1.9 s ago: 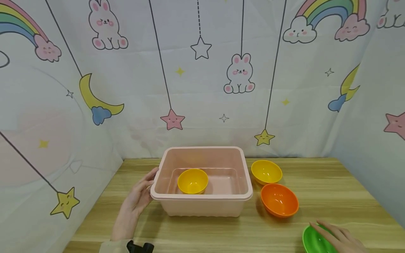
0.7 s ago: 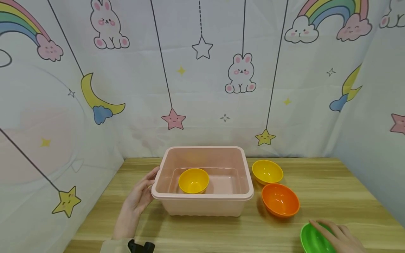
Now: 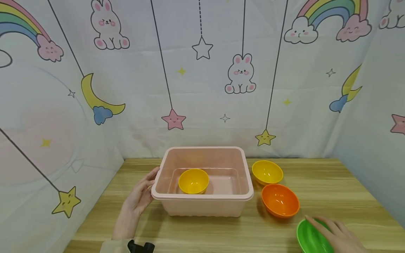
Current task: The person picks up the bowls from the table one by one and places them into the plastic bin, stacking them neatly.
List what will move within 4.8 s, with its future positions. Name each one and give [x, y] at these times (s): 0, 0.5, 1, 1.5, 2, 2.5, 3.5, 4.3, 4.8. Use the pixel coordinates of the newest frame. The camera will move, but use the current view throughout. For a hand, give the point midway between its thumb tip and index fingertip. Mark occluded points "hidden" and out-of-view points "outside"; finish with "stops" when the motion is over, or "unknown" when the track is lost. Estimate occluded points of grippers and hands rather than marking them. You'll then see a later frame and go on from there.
green plastic bowl: [316, 238] [314, 236] [311, 232] [307, 227] [303, 220] [298, 213] [284, 200] [274, 192] [268, 186]
right hand: [300, 235] [297, 234] [295, 231] [292, 224] [286, 217] [282, 212] [268, 199] [258, 192] [252, 187]

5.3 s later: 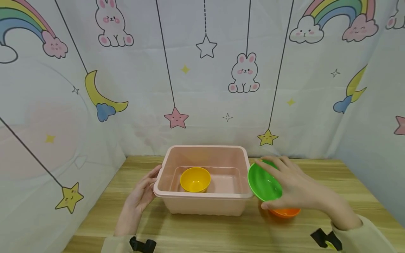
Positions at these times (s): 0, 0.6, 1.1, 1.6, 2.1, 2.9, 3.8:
green plastic bowl: [267, 181] [261, 177] [254, 173] [248, 171] [244, 167] [237, 164] [227, 160]
right hand: [252, 181] [247, 178] [242, 174] [237, 172] [233, 168] [226, 166] [216, 162]

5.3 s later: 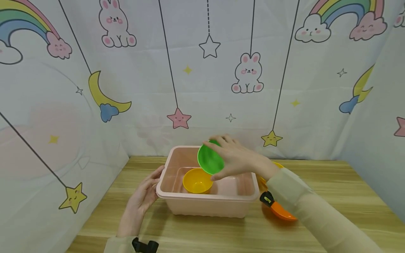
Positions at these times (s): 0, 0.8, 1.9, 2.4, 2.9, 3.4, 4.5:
green plastic bowl: [212, 157] [201, 157] [198, 156] [198, 160] [197, 164] [197, 168] [197, 174]
right hand: [203, 160] [192, 159] [189, 159] unknown

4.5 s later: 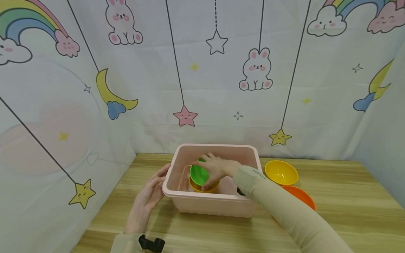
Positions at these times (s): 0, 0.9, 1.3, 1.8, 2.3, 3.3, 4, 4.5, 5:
right hand: [192, 175] [191, 179] [191, 180] [191, 179] [193, 178] [201, 171] [204, 170] [210, 171] [213, 168]

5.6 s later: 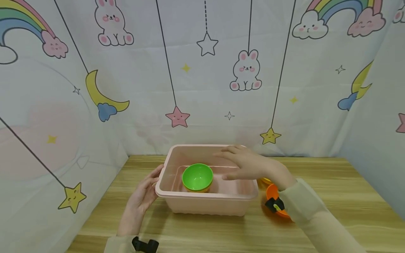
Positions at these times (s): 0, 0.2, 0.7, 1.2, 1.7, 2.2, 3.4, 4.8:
right hand: [214, 165] [217, 166] [220, 166] [228, 168] [234, 173] [244, 175] [259, 184] [268, 193]

